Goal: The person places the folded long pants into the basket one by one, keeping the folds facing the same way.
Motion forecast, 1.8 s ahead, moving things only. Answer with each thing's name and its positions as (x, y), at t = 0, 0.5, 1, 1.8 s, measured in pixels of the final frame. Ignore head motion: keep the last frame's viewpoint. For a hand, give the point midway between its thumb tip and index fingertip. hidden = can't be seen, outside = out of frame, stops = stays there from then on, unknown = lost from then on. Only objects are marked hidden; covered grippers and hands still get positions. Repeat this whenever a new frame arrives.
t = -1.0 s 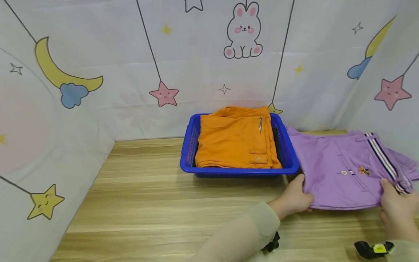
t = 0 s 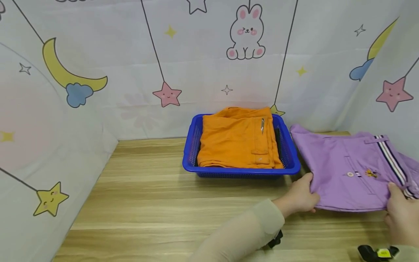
right hand: (390, 180) (391, 182) (395, 181) (398, 182)

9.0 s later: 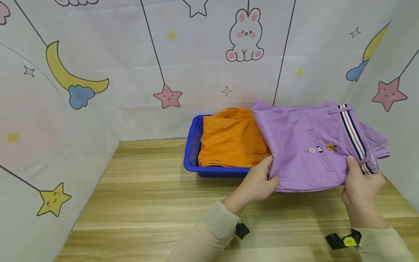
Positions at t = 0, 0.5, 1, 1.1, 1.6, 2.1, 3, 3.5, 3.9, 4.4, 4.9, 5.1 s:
folded purple pants: (314, 148) (310, 146) (307, 145) (306, 145) (301, 143) (297, 142) (289, 140) (285, 139) (282, 138) (277, 137) (273, 137) (271, 137)
left hand: (272, 170) (268, 169) (266, 167) (265, 166) (261, 164) (256, 164) (249, 162) (245, 160) (242, 159) (239, 158) (235, 156) (233, 156)

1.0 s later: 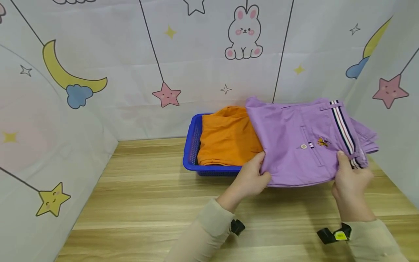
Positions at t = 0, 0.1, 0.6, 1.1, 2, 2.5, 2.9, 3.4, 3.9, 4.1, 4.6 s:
folded purple pants: (306, 143) (305, 143) (301, 142) (296, 141) (289, 138) (285, 137) (281, 137) (277, 136) (273, 135) (271, 135) (267, 135)
left hand: (265, 166) (264, 165) (260, 163) (256, 162) (248, 161) (245, 159) (242, 158) (238, 157) (234, 155) (232, 155) (228, 155)
right hand: (337, 147) (336, 146) (331, 143) (327, 142) (317, 139) (313, 138) (309, 137) (305, 137) (301, 135) (298, 135) (294, 135)

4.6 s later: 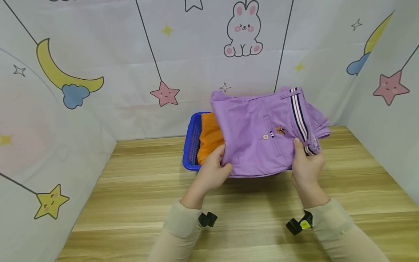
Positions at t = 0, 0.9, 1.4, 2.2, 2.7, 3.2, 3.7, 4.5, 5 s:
folded purple pants: (267, 134) (259, 133) (255, 133) (248, 132) (243, 133) (240, 132) stops
left hand: (228, 154) (220, 153) (216, 152) (209, 150) (207, 149) (204, 146) (203, 144) (200, 142) (196, 142)
right hand: (295, 134) (286, 133) (282, 134) (273, 133) (265, 136) (260, 133) (258, 133) (260, 139) (268, 134)

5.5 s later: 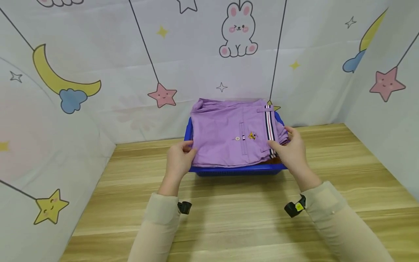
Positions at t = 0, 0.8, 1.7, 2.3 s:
right hand: (273, 133) (272, 141) stops

